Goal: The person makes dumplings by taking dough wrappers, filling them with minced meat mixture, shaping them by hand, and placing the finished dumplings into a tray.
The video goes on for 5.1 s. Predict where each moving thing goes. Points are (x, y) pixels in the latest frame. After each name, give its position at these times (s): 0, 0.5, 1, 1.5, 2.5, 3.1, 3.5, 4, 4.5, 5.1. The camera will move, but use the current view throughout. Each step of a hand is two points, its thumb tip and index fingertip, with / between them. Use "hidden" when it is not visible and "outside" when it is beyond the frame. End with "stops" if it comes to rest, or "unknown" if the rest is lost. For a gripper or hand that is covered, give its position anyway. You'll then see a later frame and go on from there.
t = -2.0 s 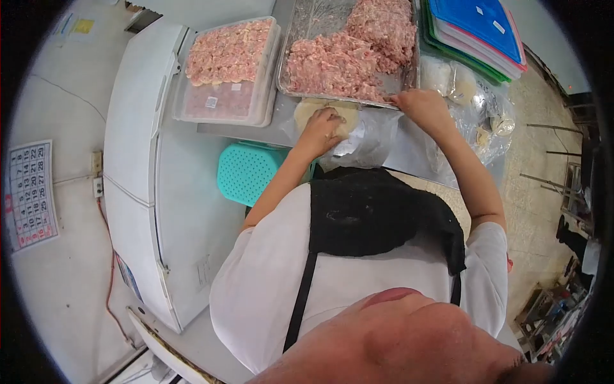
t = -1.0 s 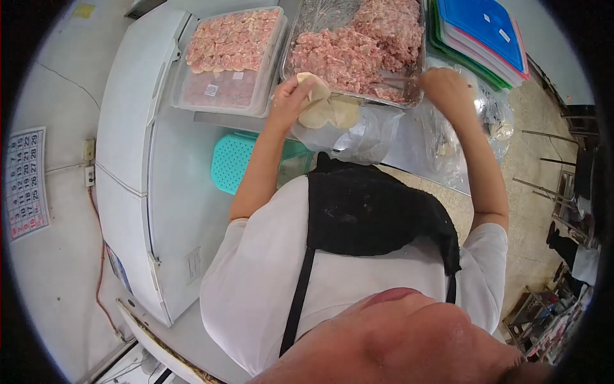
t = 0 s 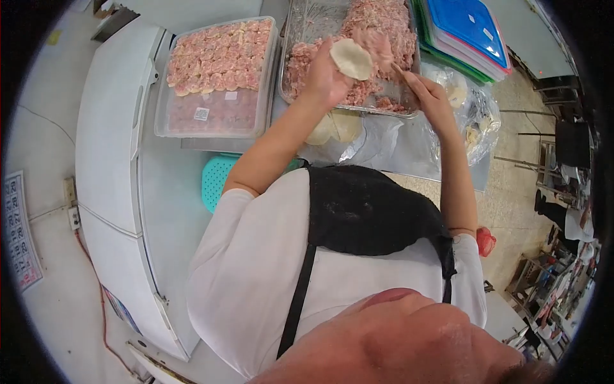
metal spreading knife: (395, 67) (366, 75) (397, 68) (382, 74) (406, 77) (373, 77) (311, 88) (382, 113) (368, 114) (324, 134)
round dough wrapper (dumpling): (351, 60) (328, 58) (351, 60) (329, 71) (350, 89) (318, 84) (216, 104) (170, 94) (166, 92) (172, 98)
left hand: (326, 36)/(353, 38) (297, 39)/(336, 40) (369, 66)/(355, 39) (352, 82)/(337, 66) (368, 103)/(357, 75) (340, 103)/(322, 65) (237, 120)/(223, 90) (173, 98)/(159, 86) (169, 99)/(161, 87) (253, 105)/(250, 89)
right hand: (408, 76)/(400, 81) (395, 94)/(393, 84) (420, 81)/(409, 75) (411, 81)/(406, 74) (432, 90)/(427, 77) (412, 91)/(407, 77) (335, 103)/(336, 92) (388, 144)/(382, 136) (376, 143)/(370, 133) (335, 157)/(331, 147)

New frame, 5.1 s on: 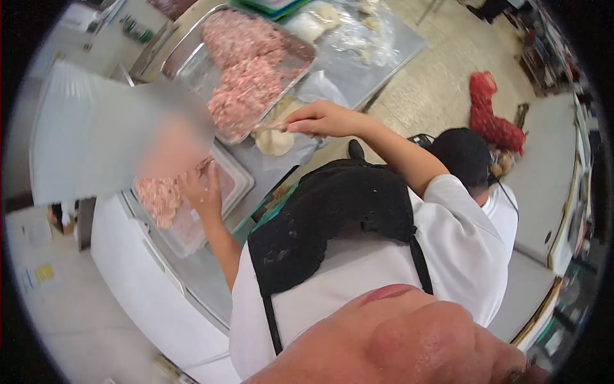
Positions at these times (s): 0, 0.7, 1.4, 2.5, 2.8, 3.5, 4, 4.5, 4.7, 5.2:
metal spreading knife: (269, 127) (255, 129) (262, 138) (272, 125) (268, 139) (295, 88) (326, 65) (299, 56) (275, 67) (238, 47)
left hand: (213, 165)/(201, 158) (227, 150)/(218, 143) (227, 151)/(217, 145) (303, 136)/(302, 128) (288, 144)/(286, 134) (279, 131)/(266, 127) (269, 130)/(263, 131) (266, 131)/(261, 133) (264, 130)/(262, 131) (267, 123)/(268, 122)
right hand: (291, 129)/(285, 129) (287, 130)/(281, 131) (291, 143)/(282, 147) (307, 131)/(293, 127) (299, 144)/(293, 145) (324, 88)/(316, 93) (350, 62)/(344, 70) (323, 57)/(317, 61) (300, 53)/(292, 51) (243, 34)/(251, 28)

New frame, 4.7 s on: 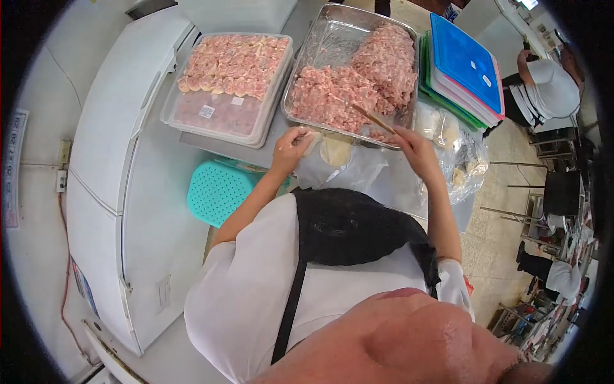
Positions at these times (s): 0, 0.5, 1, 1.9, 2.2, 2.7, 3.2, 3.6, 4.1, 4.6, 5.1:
metal spreading knife: (374, 119) (380, 71) (373, 77) (377, 96) (366, 62) (345, 96) (380, 74) (391, 71) (402, 67) (414, 64) (410, 85)
round dough wrapper: (311, 141) (317, 140) (308, 131) (283, 111) (290, 108) (279, 92) (280, 76) (286, 63) (289, 62) (307, 66) (305, 68)
left hand: (311, 137)/(309, 135) (318, 139)/(320, 137) (305, 114)/(312, 115) (283, 97)/(277, 98) (285, 97)/(289, 98) (272, 84)/(277, 83) (278, 85)/(277, 75) (293, 71)/(281, 61) (293, 70)/(280, 57) (299, 67)/(303, 61) (298, 70)/(298, 65)
right hand: (397, 137)/(396, 128) (394, 71)/(404, 75) (385, 77)/(399, 80) (384, 94)/(398, 95) (382, 63)/(396, 66) (349, 97)/(364, 99) (390, 72)/(405, 76) (393, 90)/(412, 96) (334, 92)/(340, 90) (424, 57)/(431, 59) (408, 94)/(419, 100)

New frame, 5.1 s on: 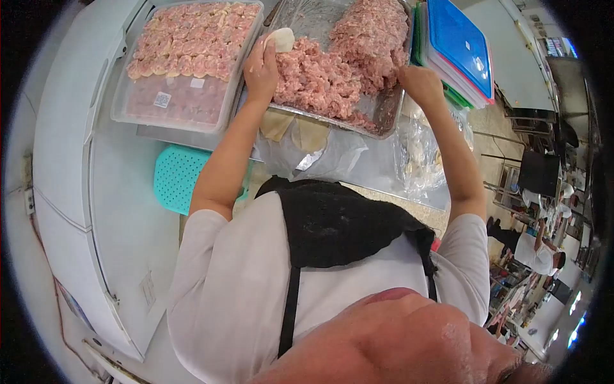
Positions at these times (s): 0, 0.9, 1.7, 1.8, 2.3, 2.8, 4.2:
metal spreading knife: (402, 63) (389, 102) hidden hidden hidden (396, 103) hidden
round dough wrapper: (280, 40) (292, 56) (280, 55) stops
left hand: (271, 43)/(271, 36) (283, 63)/(289, 52) (274, 59)/(276, 50) (273, 59)/(275, 50) (276, 62)/(279, 54) stops
right hand: (398, 72)/(409, 79) (397, 105)/(408, 109) (391, 90)/(394, 92) (382, 110)/(385, 113) (413, 55)/(416, 59) (406, 103)/(418, 105) (407, 24)/(412, 28)

